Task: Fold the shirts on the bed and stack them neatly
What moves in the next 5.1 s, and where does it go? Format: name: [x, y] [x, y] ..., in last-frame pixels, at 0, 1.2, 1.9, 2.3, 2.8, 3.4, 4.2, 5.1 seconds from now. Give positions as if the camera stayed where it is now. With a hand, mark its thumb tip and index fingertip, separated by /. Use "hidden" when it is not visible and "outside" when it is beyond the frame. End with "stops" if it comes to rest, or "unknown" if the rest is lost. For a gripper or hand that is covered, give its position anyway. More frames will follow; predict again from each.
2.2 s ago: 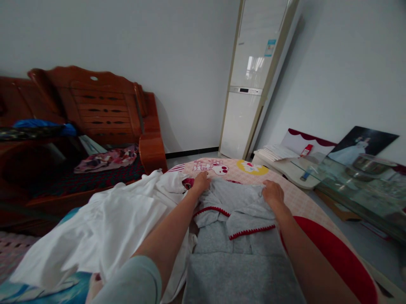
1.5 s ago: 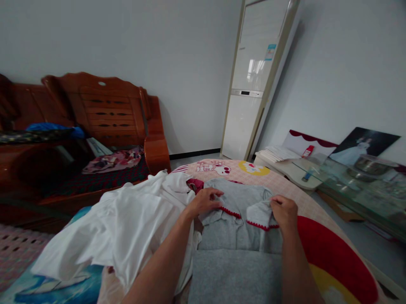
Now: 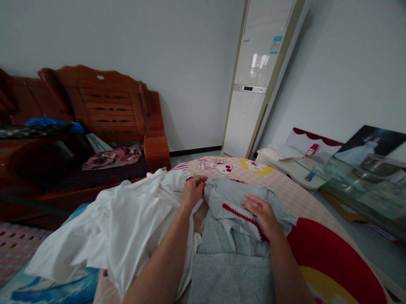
right hand: [247, 203]/[244, 196] [262, 202]/[262, 209] [256, 206]/[258, 211] [267, 212]/[265, 212] [267, 212]/[265, 212] [269, 210]/[268, 212] [269, 211]/[268, 211] [265, 207]/[275, 209]

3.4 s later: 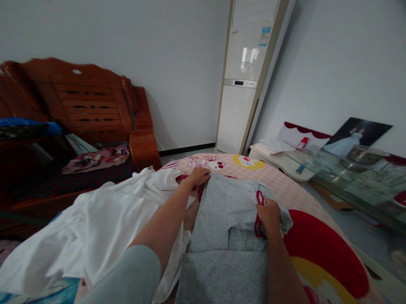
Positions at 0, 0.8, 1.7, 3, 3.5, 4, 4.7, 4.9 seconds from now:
left hand: [207, 177]/[209, 178] [203, 177]/[206, 170] [231, 220]/[234, 203] unknown
right hand: [260, 204]/[259, 206] [260, 205]/[259, 206] [256, 202]/[266, 203] [261, 203]/[264, 202] [264, 202]/[265, 202] [232, 200]/[232, 208] [237, 220]/[236, 205] [237, 228]/[235, 202]

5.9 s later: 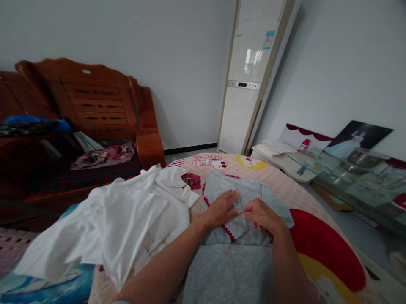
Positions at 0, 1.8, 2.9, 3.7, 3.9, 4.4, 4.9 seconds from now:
left hand: [239, 212]/[240, 196] [250, 229]/[253, 216] [215, 194]/[215, 182] [215, 191]/[219, 181] [236, 187]/[239, 177] [263, 180]/[256, 180] [248, 174]/[244, 177]
right hand: [245, 215]/[248, 219] [266, 194]/[265, 190] [264, 186]/[260, 182] [268, 197]/[265, 191] [264, 200]/[261, 193] [265, 202]/[262, 194] [265, 204]/[262, 194]

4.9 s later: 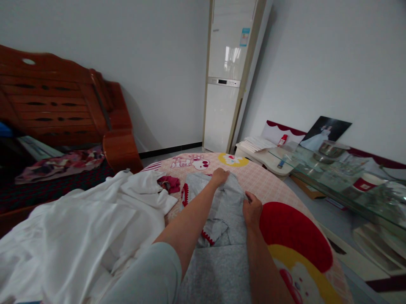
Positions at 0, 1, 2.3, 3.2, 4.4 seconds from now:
left hand: [229, 172]/[226, 176] [224, 173]/[227, 169] [233, 170]/[230, 169] [228, 174]/[227, 177] [237, 175]/[241, 172]
right hand: [246, 201]/[243, 192] [248, 198]/[245, 199] [250, 198]/[248, 195] [238, 199]/[234, 195] [238, 198]/[235, 194]

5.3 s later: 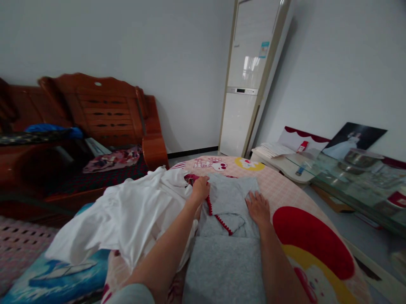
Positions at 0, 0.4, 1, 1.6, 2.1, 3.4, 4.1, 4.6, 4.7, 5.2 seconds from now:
left hand: [208, 184]/[209, 179] [210, 186]/[208, 183] [207, 182]/[207, 181] [211, 182]/[213, 173] [223, 182]/[224, 185] [233, 218]/[232, 192] [231, 206]/[233, 191] [236, 228]/[237, 197] [236, 228]/[237, 197] [232, 220]/[233, 197]
right hand: [246, 199]/[249, 192] [250, 196]/[252, 189] [248, 196]/[251, 186] [238, 202]/[237, 194] [244, 198]/[241, 195] [255, 201]/[250, 194] [229, 208]/[232, 193] [236, 202]/[237, 192] [237, 201]/[239, 191] [244, 199]/[244, 193]

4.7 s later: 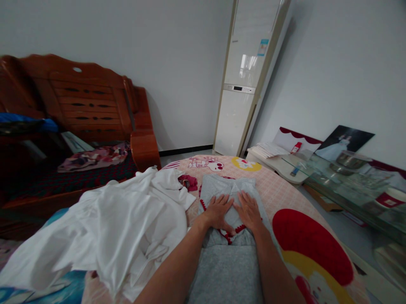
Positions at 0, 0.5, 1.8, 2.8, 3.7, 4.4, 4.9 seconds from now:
left hand: [234, 234]/[235, 200] [230, 225]/[231, 200] [233, 213]/[236, 210] [229, 208]/[229, 212] [209, 193]/[209, 194] [207, 194]/[208, 188] [204, 189]/[205, 191]
right hand: [235, 204]/[237, 193] [242, 202]/[241, 195] [262, 208]/[259, 207] [238, 229]/[232, 229] [246, 220]/[243, 221] [227, 228]/[220, 228] [219, 235]/[217, 236]

